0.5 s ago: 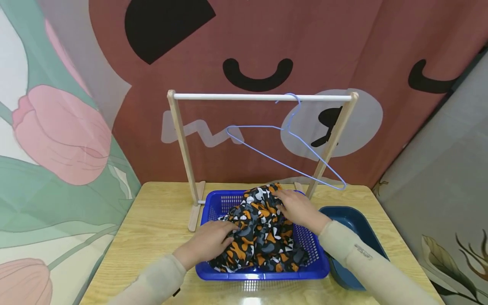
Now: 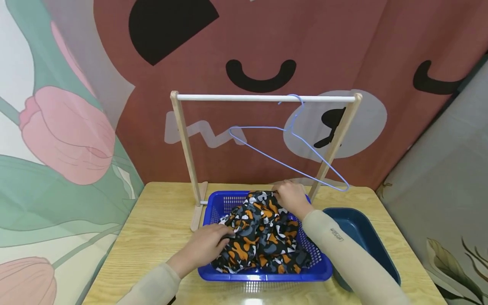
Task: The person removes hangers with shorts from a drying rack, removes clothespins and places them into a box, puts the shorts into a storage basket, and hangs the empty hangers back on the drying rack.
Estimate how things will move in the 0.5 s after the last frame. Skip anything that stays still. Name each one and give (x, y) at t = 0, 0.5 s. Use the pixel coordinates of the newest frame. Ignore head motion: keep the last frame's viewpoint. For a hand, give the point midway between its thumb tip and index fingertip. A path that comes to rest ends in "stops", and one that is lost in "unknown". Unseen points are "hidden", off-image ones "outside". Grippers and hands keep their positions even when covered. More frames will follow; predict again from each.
right hand: (275, 195) (274, 240)

